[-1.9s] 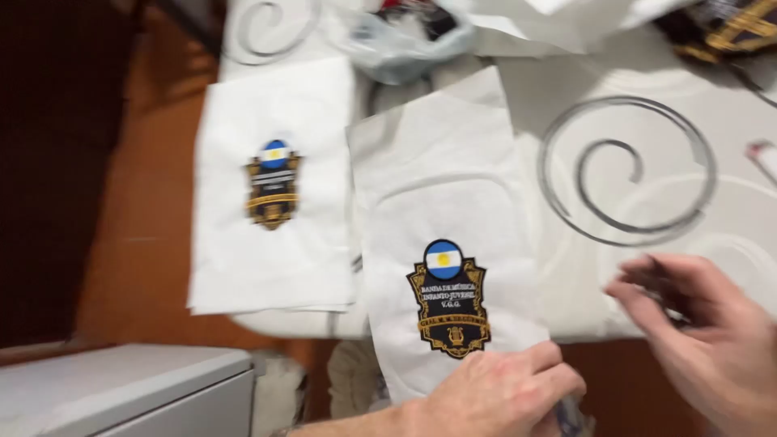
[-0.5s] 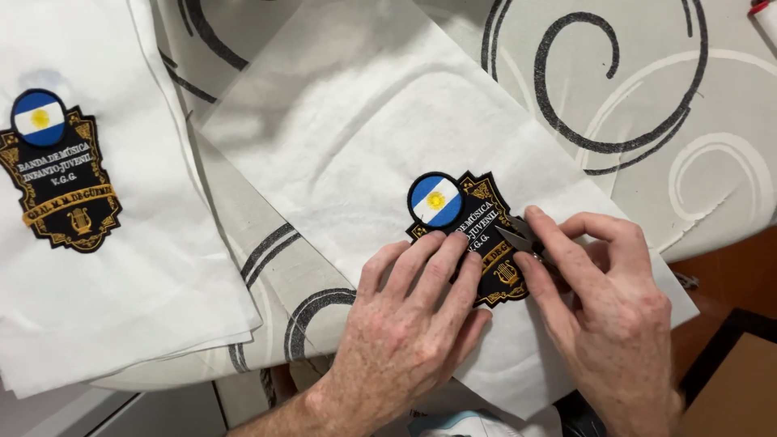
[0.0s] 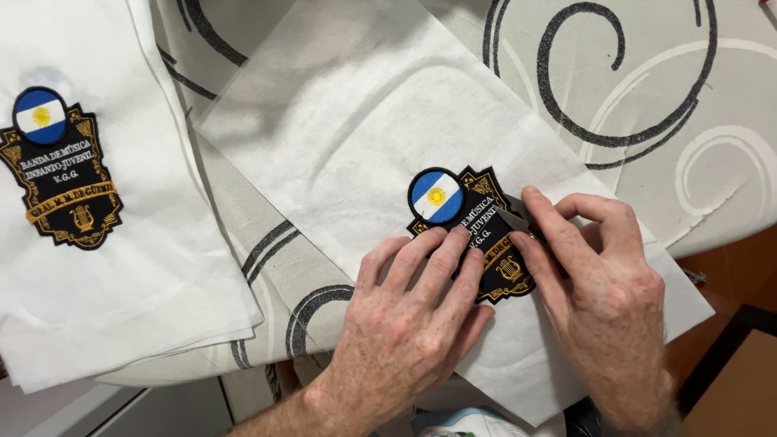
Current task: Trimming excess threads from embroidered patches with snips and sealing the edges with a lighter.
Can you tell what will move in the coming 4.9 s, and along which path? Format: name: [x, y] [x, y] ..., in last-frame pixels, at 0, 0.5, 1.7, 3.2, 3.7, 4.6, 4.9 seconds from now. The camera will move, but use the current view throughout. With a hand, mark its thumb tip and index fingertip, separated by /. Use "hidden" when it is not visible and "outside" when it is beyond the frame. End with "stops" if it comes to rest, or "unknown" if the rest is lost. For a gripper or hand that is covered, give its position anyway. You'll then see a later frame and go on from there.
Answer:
white backing sheet with embroidered patch: [447, 194] [452, 204] [479, 213] [462, 221] [462, 221] [433, 191] [437, 189]
metal thread snips: [532, 231] [542, 248] [531, 273] [582, 294] [607, 283] [518, 245] [511, 236]
left hand: [493, 297]/[478, 252] [438, 233]/[475, 183] [443, 214]/[451, 229] outside outside [453, 285]/[476, 247] [445, 284]/[467, 253]
right hand: [519, 234]/[530, 189] [531, 257]/[537, 211] [506, 279]/[504, 235] [558, 292]/[572, 252] [568, 277]/[583, 237] [501, 248]/[503, 208] [502, 244]/[499, 206]

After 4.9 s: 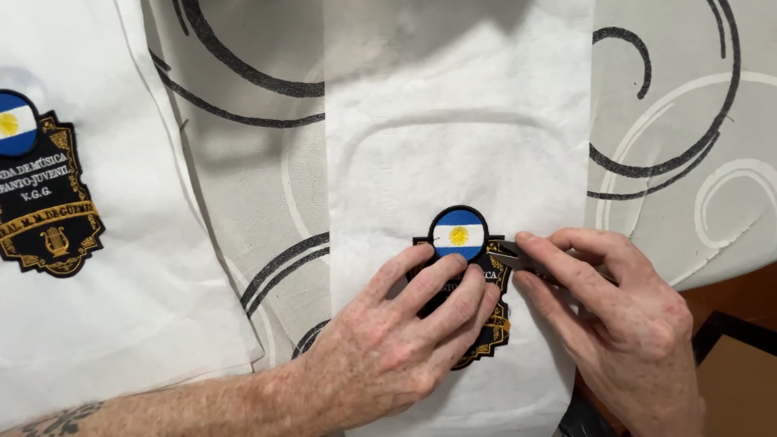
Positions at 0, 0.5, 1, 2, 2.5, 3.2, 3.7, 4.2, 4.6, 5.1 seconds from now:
white backing sheet with embroidered patch: [456, 212] [461, 213] [471, 208] [474, 207] stops
metal thread snips: [537, 266] [538, 262] [546, 266] [549, 256] [511, 258] [496, 247] [494, 244] [497, 248] [499, 244] [487, 237]
left hand: [471, 321]/[492, 285] [479, 317]/[497, 284] [480, 315]/[500, 284] [481, 325]/[492, 297] [467, 337]/[488, 298] [462, 336]/[483, 300] [463, 336]/[485, 304] [424, 259]/[430, 239] [429, 246]/[434, 229] [421, 234]/[416, 245]
right hand: [526, 274]/[525, 234] [529, 275]/[525, 229] [544, 283]/[539, 231] [544, 270]/[535, 229] [515, 267]/[510, 224] [488, 250]/[484, 214] [480, 248]/[479, 211] [492, 256]/[484, 213] [489, 253]/[486, 207] [475, 243]/[468, 202]

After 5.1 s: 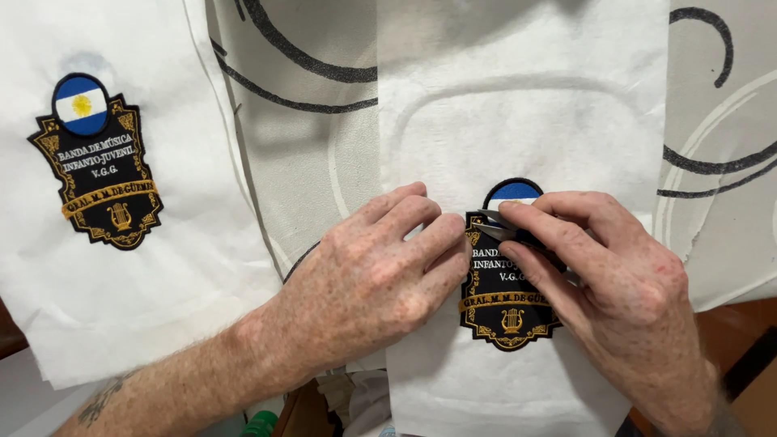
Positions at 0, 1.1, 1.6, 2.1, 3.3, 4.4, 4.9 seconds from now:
white backing sheet with embroidered patch: [516, 204] [513, 208] [519, 206] [523, 206] [530, 209] [517, 233] [515, 220]
metal thread snips: [524, 240] [523, 244] [536, 253] [539, 255] [543, 258] [592, 283] [537, 273]
left hand: [456, 235]/[450, 246] [468, 239]/[461, 215] [464, 230]/[465, 224] [483, 223]/[466, 226] [475, 216]/[471, 224] unknown
right hand: [511, 246]/[506, 204] [507, 249]/[501, 209] [517, 259]/[517, 209] [514, 267]/[507, 224] [516, 265]/[511, 216] [568, 305]/[573, 244] [509, 278]/[510, 230]

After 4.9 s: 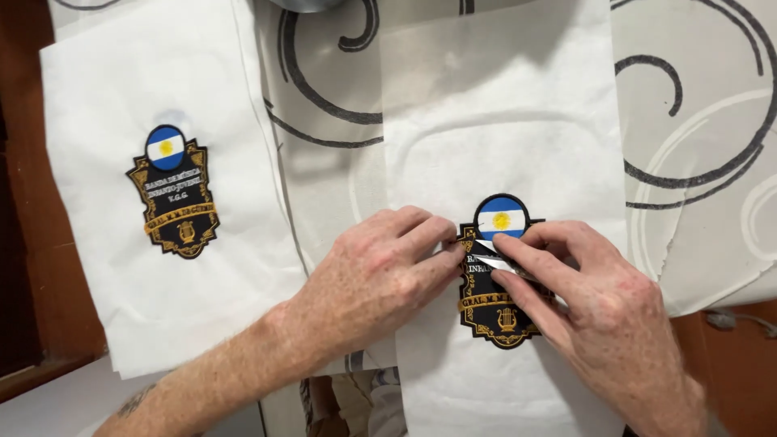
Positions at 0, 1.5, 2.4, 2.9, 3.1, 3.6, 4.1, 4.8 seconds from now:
metal thread snips: [524, 269] [549, 271] [562, 273] [647, 302] [660, 302] [698, 301] [613, 290] [593, 268]
left hand: [461, 257]/[457, 247] [463, 255]/[467, 242] [427, 232]/[424, 233] unknown
right hand: [503, 274]/[500, 234] [525, 279]/[523, 230] [540, 281]/[539, 238] [606, 300]/[620, 255] [620, 303]/[634, 259] [653, 294]/[671, 254] [585, 301]/[593, 254] [566, 280]/[564, 234]

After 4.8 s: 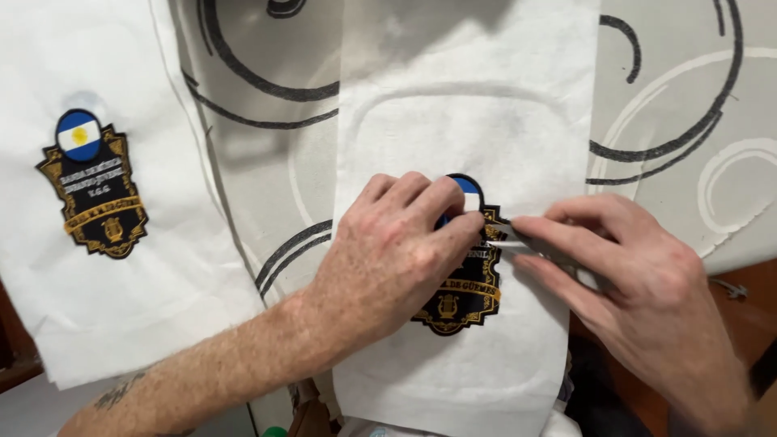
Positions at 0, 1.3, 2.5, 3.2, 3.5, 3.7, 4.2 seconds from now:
metal thread snips: [549, 254] [522, 215] [518, 217] [561, 203] [565, 206] [587, 234] [550, 279]
left hand: [468, 227]/[462, 222] [471, 224]/[468, 221] [477, 222]/[470, 219] [513, 316]/[499, 263] [496, 302]/[493, 260] [475, 323]/[467, 290] [457, 320]/[491, 294]
right hand: [522, 267]/[518, 217] [529, 215]/[498, 207] [527, 219]/[502, 208] [536, 229]/[533, 181] [538, 229]/[534, 184] [560, 263]/[563, 201] [532, 288]/[534, 252]

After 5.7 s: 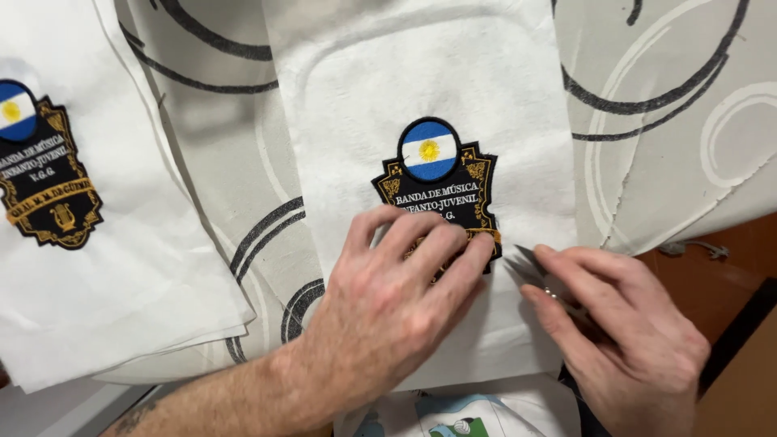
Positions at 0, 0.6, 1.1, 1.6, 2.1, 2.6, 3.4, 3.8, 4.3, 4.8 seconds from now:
white backing sheet with embroidered patch: [427, 158] [440, 156] [451, 154] [451, 154] [435, 156] [414, 147] [414, 144] [413, 143] [409, 143] [415, 142]
metal thread snips: [552, 289] [552, 279] [610, 291] [607, 278] [537, 328] [536, 287] [534, 279] [536, 278] [548, 279] [539, 281]
left hand: [477, 260]/[484, 237] [514, 237]/[508, 240] outside unknown
right hand: [531, 278]/[548, 245] [538, 282]/[540, 247] [580, 282]/[608, 245] [589, 287]/[597, 238] [511, 307]/[525, 282] [509, 273]/[533, 244] [511, 268]/[531, 237] [514, 265]/[532, 235] [524, 274]/[537, 242] [520, 277]/[529, 241]

